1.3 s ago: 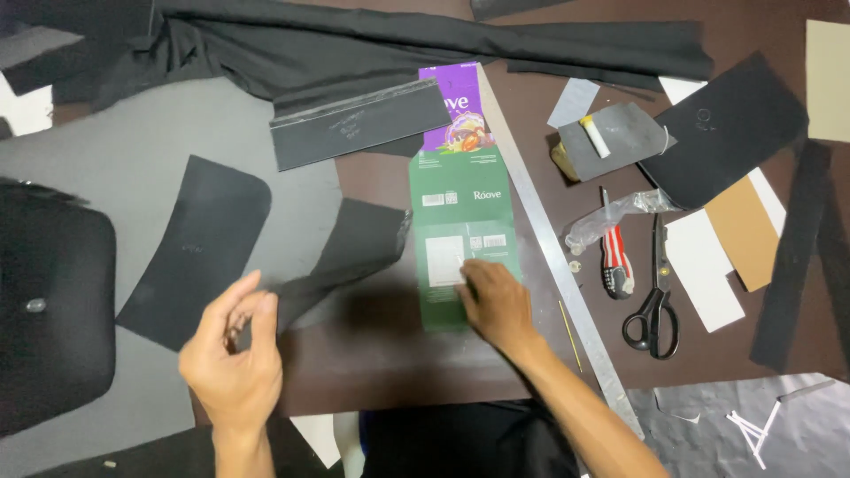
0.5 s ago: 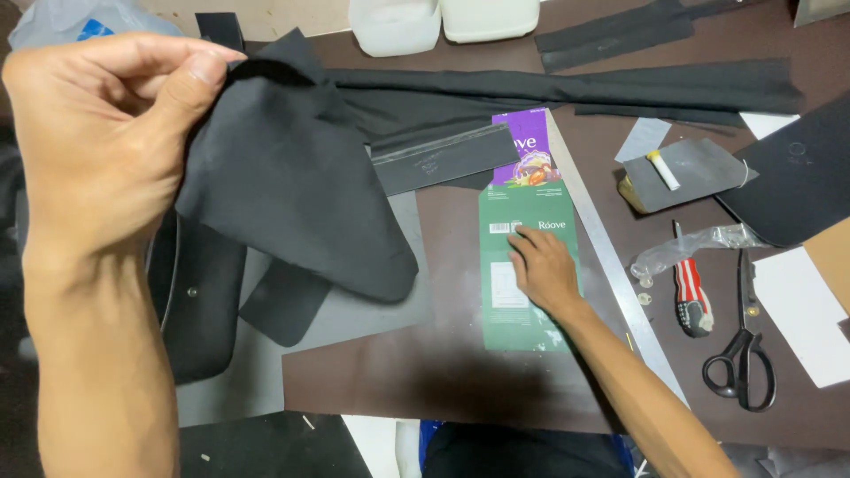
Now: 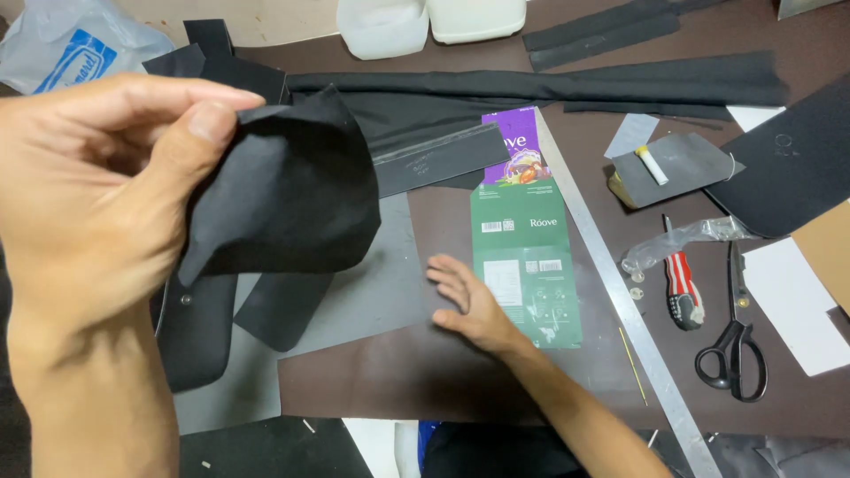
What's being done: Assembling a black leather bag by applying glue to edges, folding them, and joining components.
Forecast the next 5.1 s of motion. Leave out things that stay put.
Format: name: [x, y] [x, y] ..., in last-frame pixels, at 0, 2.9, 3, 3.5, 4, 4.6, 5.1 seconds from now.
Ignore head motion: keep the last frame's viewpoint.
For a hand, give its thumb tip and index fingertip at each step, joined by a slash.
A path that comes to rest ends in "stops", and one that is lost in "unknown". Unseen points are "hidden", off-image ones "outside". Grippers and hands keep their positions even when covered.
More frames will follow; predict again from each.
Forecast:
black fabric lining strip: [286, 186] hidden hidden hidden [733, 422] [488, 358] [483, 357]
rectangular black leather panel with handwriting: [433, 161] [490, 198] [497, 261] [496, 270] stops
left hand: [223, 92]/[239, 96] [469, 177]/[486, 162] [500, 233]/[516, 230] [570, 313]/[591, 313] [538, 330]/[543, 325] [364, 355]/[363, 356] [362, 352]/[360, 342]

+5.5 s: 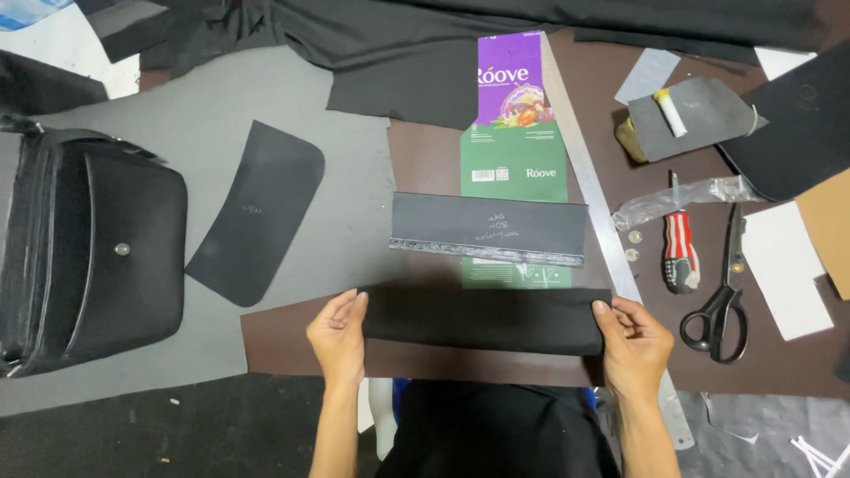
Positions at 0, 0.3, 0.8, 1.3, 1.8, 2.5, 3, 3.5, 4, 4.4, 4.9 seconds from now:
black fabric lining strip: [483, 320] [483, 307] [478, 294] [483, 291] [482, 287] stops
left hand: [363, 297]/[358, 291] [368, 275]/[367, 271] [377, 257]/[372, 255] [377, 255]/[365, 253] [382, 246]/[364, 241] [382, 242]/[364, 236] stops
right hand: [600, 306]/[608, 301] [596, 291]/[604, 288] [598, 287]/[597, 287] [600, 278]/[601, 283] [602, 278]/[604, 282] [616, 285]/[622, 287] [616, 285]/[623, 287] [607, 281]/[609, 285] stops

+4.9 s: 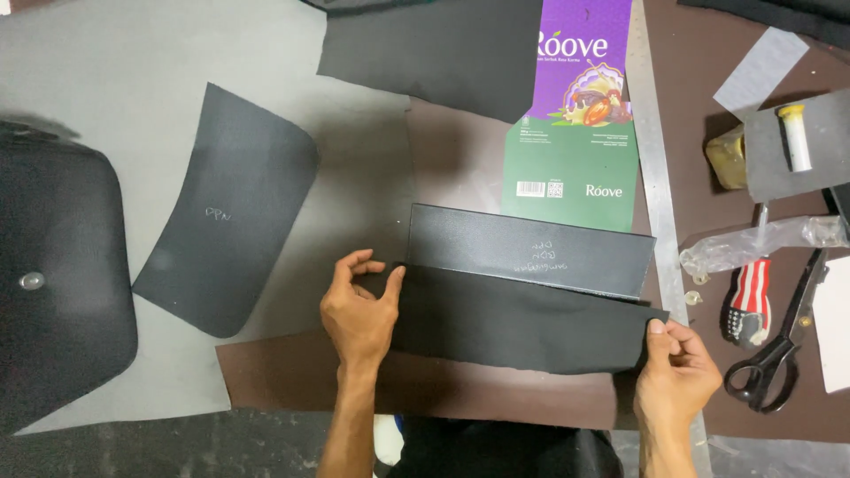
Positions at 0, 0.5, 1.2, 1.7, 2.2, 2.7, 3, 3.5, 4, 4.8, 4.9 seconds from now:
black fabric lining strip: [519, 323] [521, 325] [522, 324] [523, 324] [513, 325] [502, 322] [502, 321] [504, 321] [532, 327] stops
left hand: [400, 272]/[370, 256] [382, 278]/[406, 268] [379, 292]/[408, 267] [412, 299]/[409, 266] [470, 304]/[458, 269] [639, 313]/[663, 271] [643, 314]/[669, 274] [643, 318]/[672, 276] [410, 284]/[427, 272] [397, 293]/[420, 271] [399, 292]/[420, 271]
right hand: [658, 324]/[659, 328] [658, 325]/[659, 328] [658, 326]/[658, 329] [662, 325]/[659, 328] [657, 325]/[658, 323] [654, 327]/[652, 325] [654, 321]/[652, 319] [656, 321]/[684, 312] [664, 322]/[692, 314] stops

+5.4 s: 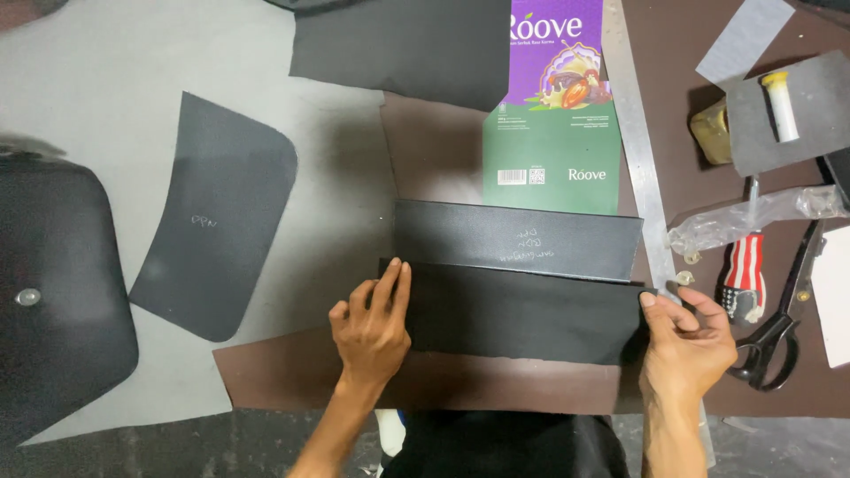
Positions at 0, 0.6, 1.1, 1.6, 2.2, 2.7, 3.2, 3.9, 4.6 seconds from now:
left hand: [382, 301]/[405, 265] [384, 303]/[405, 263] [389, 301]/[413, 264] [390, 301]/[420, 265] [399, 313]/[423, 265] [410, 310]/[434, 266] [415, 305]/[447, 265] [429, 316]/[458, 269] [443, 315]/[469, 270]

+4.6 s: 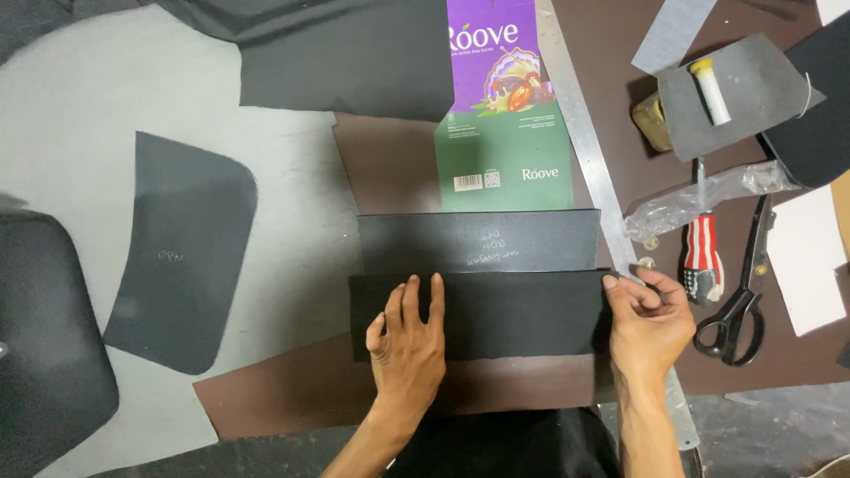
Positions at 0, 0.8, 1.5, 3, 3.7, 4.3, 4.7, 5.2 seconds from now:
left hand: [416, 324]/[435, 278] [424, 326]/[456, 278] [450, 318]/[470, 278] [476, 315]/[510, 277] [500, 311]/[524, 277] [514, 308]/[542, 275] [530, 308]/[543, 272] [529, 307]/[546, 272]

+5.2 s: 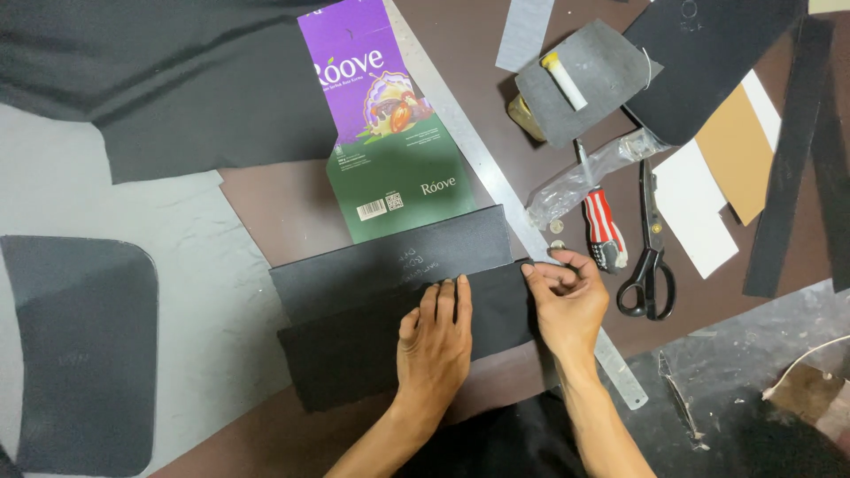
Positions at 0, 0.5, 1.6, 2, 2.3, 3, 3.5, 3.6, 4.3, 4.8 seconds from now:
left hand: [453, 319]/[462, 280] [464, 316]/[472, 279] [484, 309]/[497, 273] [486, 307]/[499, 272] [488, 306]/[505, 268] [491, 306]/[514, 264] [473, 335]/[476, 289] [476, 335]/[474, 288] [468, 336]/[478, 285] [448, 357]/[406, 308]
right hand: [529, 266]/[552, 255] [528, 265]/[553, 255] [528, 265]/[552, 255] [528, 265]/[552, 255] [528, 265]/[552, 255] [571, 282]/[612, 269] [494, 328]/[493, 279] [490, 329]/[486, 280] [507, 319]/[510, 276] [490, 322]/[487, 278]

